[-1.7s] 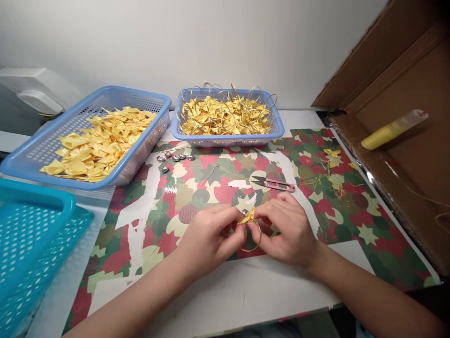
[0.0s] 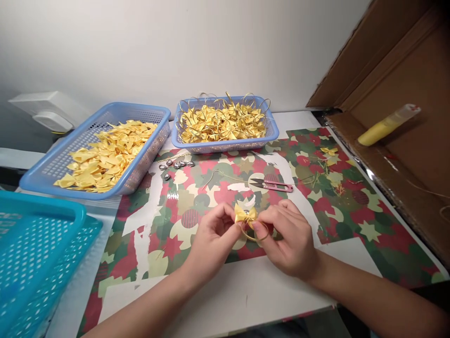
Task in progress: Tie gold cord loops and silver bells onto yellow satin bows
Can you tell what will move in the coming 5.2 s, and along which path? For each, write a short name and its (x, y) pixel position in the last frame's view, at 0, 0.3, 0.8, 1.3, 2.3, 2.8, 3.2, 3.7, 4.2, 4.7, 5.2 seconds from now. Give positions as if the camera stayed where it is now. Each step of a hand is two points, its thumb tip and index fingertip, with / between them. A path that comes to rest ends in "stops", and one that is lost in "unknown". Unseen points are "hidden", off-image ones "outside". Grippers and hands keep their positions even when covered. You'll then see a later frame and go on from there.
yellow satin bow with gold loop and bell: (245, 215) (245, 216) (243, 214) (246, 218) (247, 222) (249, 217) (246, 210) (244, 211) (246, 220) (246, 213) (240, 225)
left hand: (246, 220)/(236, 228) (245, 225)/(245, 244) (236, 215)/(232, 230) (241, 226)/(238, 244) (242, 222)/(236, 239) (246, 217)/(242, 214) (244, 219)/(237, 210) (243, 224)/(238, 214) (244, 227)/(248, 226) (241, 223)/(239, 217) (245, 225)/(244, 228)
right hand: (259, 221)/(261, 232) (256, 222)/(255, 229) (261, 222)/(252, 230) (254, 224)/(258, 232) (259, 223)/(267, 236) (265, 217)/(274, 225) (247, 235)/(249, 224) (253, 218)/(251, 221) (254, 217)/(256, 229) (254, 219)/(254, 230) (251, 228)/(256, 237)

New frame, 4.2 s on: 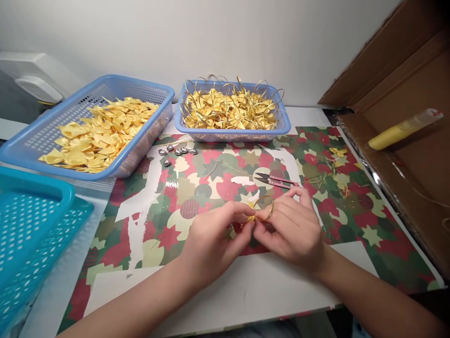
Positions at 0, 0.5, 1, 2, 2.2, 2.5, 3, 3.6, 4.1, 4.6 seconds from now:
left hand: (250, 222)/(254, 222) (246, 218)/(244, 211) (251, 220)/(249, 224) (249, 219)/(252, 221) (249, 215)/(251, 216) (241, 218)/(245, 214) (249, 212)/(249, 219) (247, 214)/(248, 211) (245, 210)/(243, 212) (242, 206)/(238, 204)
right hand: (260, 213)/(263, 225) (260, 215)/(260, 226) (256, 224)/(261, 233) (261, 218)/(271, 234) (260, 216)/(269, 231) (261, 215)/(267, 230) (260, 212)/(268, 229) (264, 220)/(268, 228) (266, 220)/(264, 230) (267, 225)/(270, 231)

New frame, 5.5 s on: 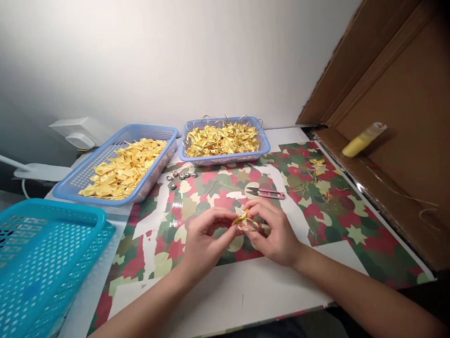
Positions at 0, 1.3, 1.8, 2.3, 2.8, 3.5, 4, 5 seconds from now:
length of gold cord: (219, 183) hidden hidden hidden (213, 211) (215, 218) (217, 224) (212, 219)
left hand: (239, 225)/(239, 221) (206, 191)/(207, 192) (191, 208)/(193, 209) (185, 203)/(186, 203) (214, 218)/(212, 235) (200, 204)/(212, 213) (222, 225)/(223, 234) (211, 217)/(205, 232)
right hand: (247, 225)/(250, 225) (256, 199)/(255, 202) (242, 198)/(241, 196) (205, 194)/(209, 196) (225, 199)/(222, 198) (221, 219)/(222, 224) stops

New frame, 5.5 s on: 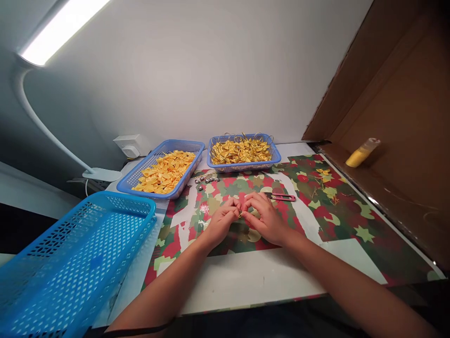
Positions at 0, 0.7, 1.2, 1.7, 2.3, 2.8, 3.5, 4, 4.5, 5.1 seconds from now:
left hand: (239, 213)/(232, 223) (237, 213)/(232, 219) (237, 209)/(231, 218) (234, 199)/(230, 214) (238, 200)/(233, 216) (232, 197)/(229, 213) (238, 199)/(232, 214) (237, 198)/(230, 214) (239, 202)/(233, 217) (239, 202)/(235, 218)
right hand: (243, 212)/(244, 217) (242, 214)/(241, 216) (242, 212)/(242, 215) (243, 221)/(246, 225) (244, 214)/(243, 216) (244, 219)/(244, 216) (239, 212)/(239, 218) (247, 211)/(246, 220) (247, 211)/(247, 219) (250, 213)/(246, 222)

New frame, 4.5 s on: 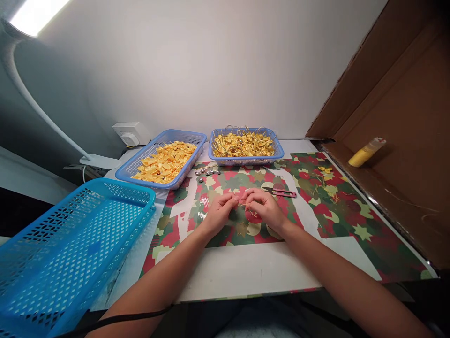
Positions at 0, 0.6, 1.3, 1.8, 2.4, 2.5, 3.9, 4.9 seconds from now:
left hand: (240, 195)/(233, 210) (240, 196)/(235, 211) (240, 208)/(240, 209) (243, 206)/(241, 209) (244, 207)/(243, 211) (244, 209)/(243, 212) (245, 204)/(246, 212) (247, 206)/(248, 209)

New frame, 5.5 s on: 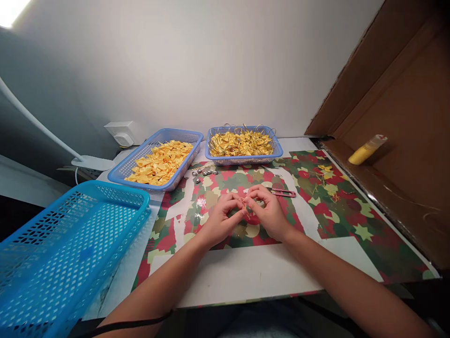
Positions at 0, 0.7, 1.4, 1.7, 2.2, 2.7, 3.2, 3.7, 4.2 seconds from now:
length of gold cord: (246, 207) (247, 207) (248, 203) (248, 204) (249, 206) (250, 209) (249, 202) (257, 186) (270, 195)
left hand: (247, 208)/(245, 219) (247, 209)/(247, 223) (245, 206)/(253, 217) (247, 208)/(253, 221) (246, 211)/(249, 226) (247, 215)/(248, 232) (236, 208)/(238, 224) (212, 224)/(215, 243) (217, 256)/(222, 278)
right hand: (246, 198)/(246, 205) (247, 197)/(247, 204) (251, 194)/(250, 201) (251, 191)/(250, 199) (252, 192)/(252, 201) (251, 196)/(260, 205) (276, 176)/(281, 185) (307, 130)/(310, 134) (323, 125)/(316, 127)

